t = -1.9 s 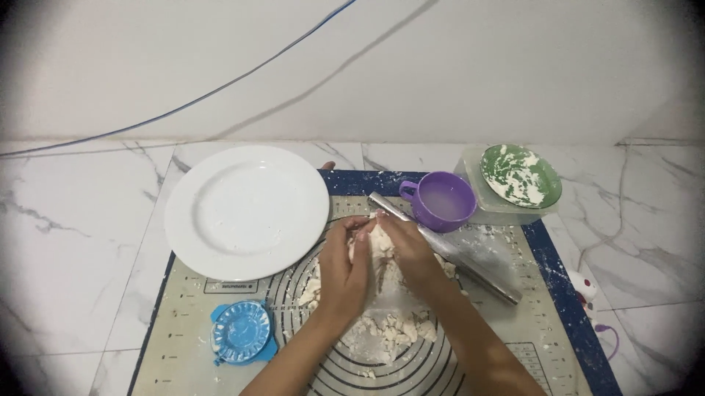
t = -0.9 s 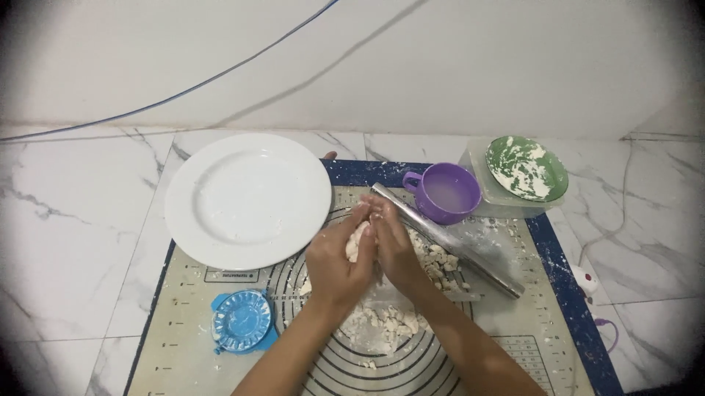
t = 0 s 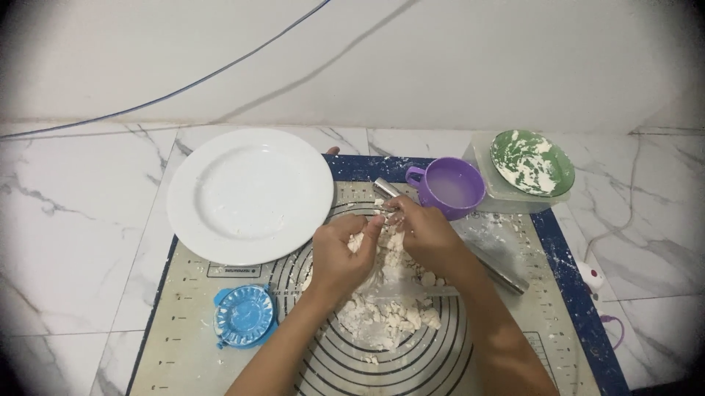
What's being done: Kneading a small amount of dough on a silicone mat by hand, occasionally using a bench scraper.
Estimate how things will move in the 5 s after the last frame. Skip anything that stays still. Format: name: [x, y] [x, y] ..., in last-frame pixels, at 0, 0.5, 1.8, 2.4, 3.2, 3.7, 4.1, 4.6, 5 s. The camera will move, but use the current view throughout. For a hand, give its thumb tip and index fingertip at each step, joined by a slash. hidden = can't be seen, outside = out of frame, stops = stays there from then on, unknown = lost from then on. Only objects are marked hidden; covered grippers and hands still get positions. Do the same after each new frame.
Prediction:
lump of white dough: [363, 249] [362, 253] [360, 263] [359, 266] [358, 268] [358, 265] [357, 265] [376, 255] [368, 253]
left hand: [381, 213]/[369, 247] [373, 214]/[374, 247] [359, 211]/[367, 249] [356, 210]/[363, 249] [350, 212]/[360, 251] [349, 213]/[357, 253] [347, 216]/[356, 250] [355, 224]/[365, 216] [344, 238]/[349, 200]
right hand: [410, 225]/[388, 206] [390, 226]/[380, 212] [370, 246]/[373, 223] [382, 266]/[371, 241] [377, 270]/[382, 251] [377, 270]/[388, 248] [398, 234]/[403, 229] [398, 238]/[381, 226] [377, 234]/[350, 223]

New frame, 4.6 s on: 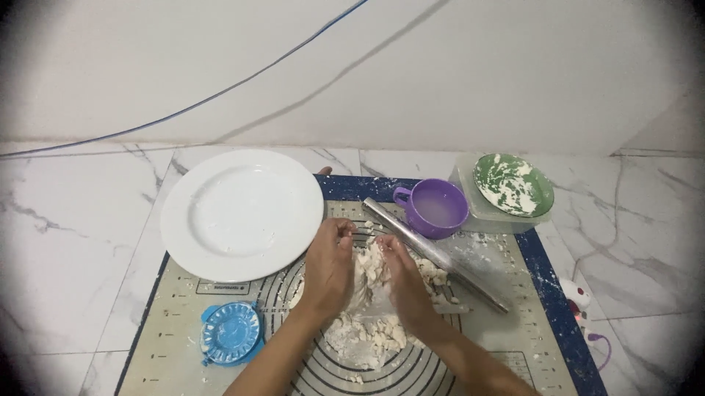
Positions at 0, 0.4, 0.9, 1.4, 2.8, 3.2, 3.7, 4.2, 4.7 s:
lump of white dough: [366, 267] [356, 265] [348, 263] [349, 257] [370, 274] [365, 273] [366, 274] [352, 279] [323, 267]
clear plastic sheet: [438, 303] [438, 303] [438, 303] [438, 303] [438, 303] [438, 303] [391, 296] [386, 299] [411, 257]
left hand: [344, 237]/[355, 229] [333, 250]/[339, 213] [329, 280]/[317, 220] [345, 278]/[327, 215] [352, 244]/[349, 206] [387, 264]/[382, 243] [393, 260]/[382, 261] [362, 237]/[360, 262] [256, 220]/[296, 241]
right hand: [388, 250]/[372, 239] [366, 247]/[341, 236] [358, 239]/[336, 260] [368, 224]/[349, 258] [364, 232]/[337, 229] [413, 202]/[390, 232] [402, 309]/[392, 285] [409, 310]/[401, 291] [437, 269]/[439, 272]

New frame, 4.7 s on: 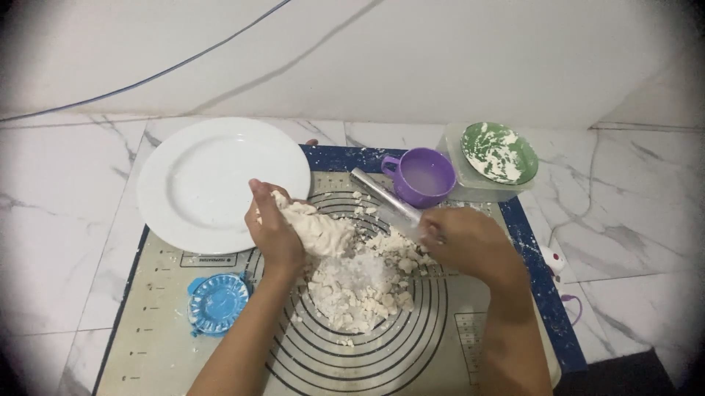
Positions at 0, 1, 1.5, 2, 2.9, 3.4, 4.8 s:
lump of white dough: [315, 229] [368, 241] [359, 240] stops
clear plastic sheet: [403, 220] [407, 221] [419, 221] [395, 214] [386, 204] [386, 203] hidden
left hand: [244, 184]/[286, 206] [379, 212]/[353, 197] [284, 167]/[285, 166] [214, 205]/[215, 209] [244, 224]/[246, 216] [334, 234]/[333, 222] [504, 302]/[484, 290]
right hand: [429, 233]/[430, 237] [435, 242]/[427, 239] [441, 248]/[436, 246] [410, 218]/[412, 221] [394, 205]/[402, 209] [397, 203]/[403, 209] [395, 208]/[402, 207]

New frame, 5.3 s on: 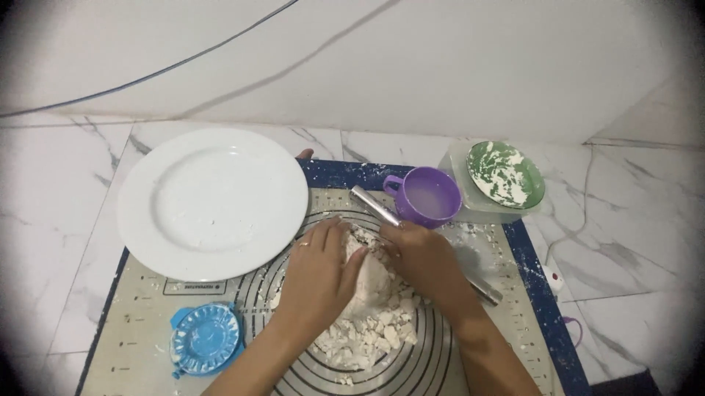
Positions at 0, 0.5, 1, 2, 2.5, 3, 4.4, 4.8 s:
lump of white dough: [367, 273] [367, 273] [367, 273] [367, 282] [362, 278] [363, 274] [351, 269] [353, 277]
left hand: [364, 251]/[346, 227] [288, 247]/[289, 212] [279, 257]/[274, 211] [392, 321]/[357, 233] [380, 313]/[346, 228] [377, 313]/[348, 231] [350, 304]/[340, 228] [361, 320]/[336, 231]
right hand: [388, 251]/[386, 240] [388, 248]/[386, 242] [386, 241]/[388, 240] [459, 251]/[458, 250] [397, 272]/[408, 275] [380, 380]/[393, 260] [393, 298]/[384, 280] [398, 260]/[391, 263]

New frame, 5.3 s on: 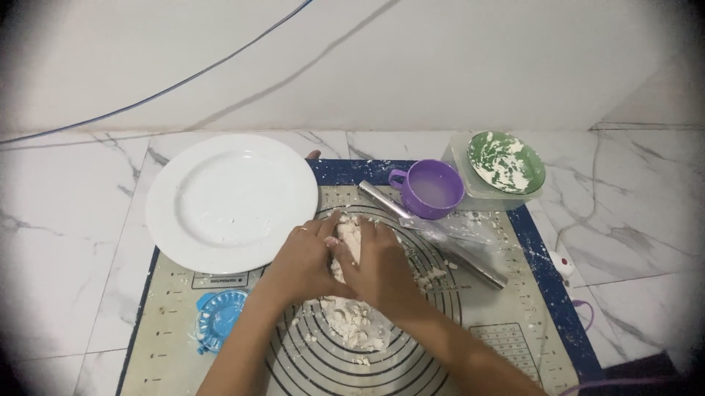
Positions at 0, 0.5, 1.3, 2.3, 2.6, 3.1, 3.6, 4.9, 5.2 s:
lump of white dough: [349, 253] [349, 252] [354, 250] [357, 246] [352, 251] [349, 246] [352, 245] [363, 263] [371, 267]
left hand: [364, 301]/[337, 213] [369, 297]/[340, 217] [376, 286]/[345, 221] [338, 238]/[336, 197] [318, 222]/[318, 189] [311, 214]/[309, 187] [325, 216]/[319, 189] [379, 269]/[359, 234] [381, 260]/[354, 242]
right hand: [338, 244]/[358, 220] [353, 225]/[364, 232] [362, 213]/[369, 243] [346, 256]/[373, 215] [325, 281]/[363, 213] [333, 262]/[357, 220] [340, 257]/[350, 224] [388, 258]/[369, 233] [388, 247]/[377, 227]

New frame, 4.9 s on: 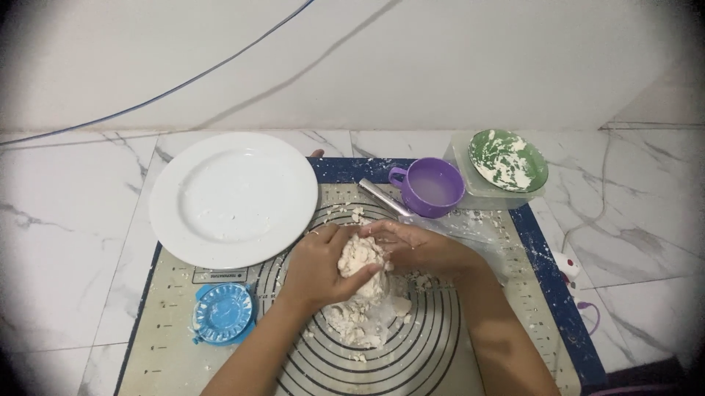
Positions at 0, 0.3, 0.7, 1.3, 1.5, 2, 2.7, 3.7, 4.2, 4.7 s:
lump of white dough: [361, 262] [370, 266] [351, 255] [357, 259] [358, 258] [360, 257] [361, 255] [376, 230] [345, 246] [301, 238]
left hand: [377, 269]/[358, 234] [380, 259]/[354, 242] [358, 225]/[344, 254] [354, 222]/[350, 247] [354, 221]/[353, 244] [353, 220]/[349, 255] [351, 216]/[349, 255] [378, 232]/[350, 205] [325, 211]/[326, 214] [262, 195]/[284, 198]
right hand: [386, 258]/[368, 233] [386, 246]/[376, 227] [360, 235]/[353, 223] [363, 219]/[355, 248] [364, 215]/[354, 245] [369, 211]/[367, 248] [369, 210]/[368, 242] [418, 205]/[408, 236] [388, 215]/[359, 238] [344, 253]/[343, 222]

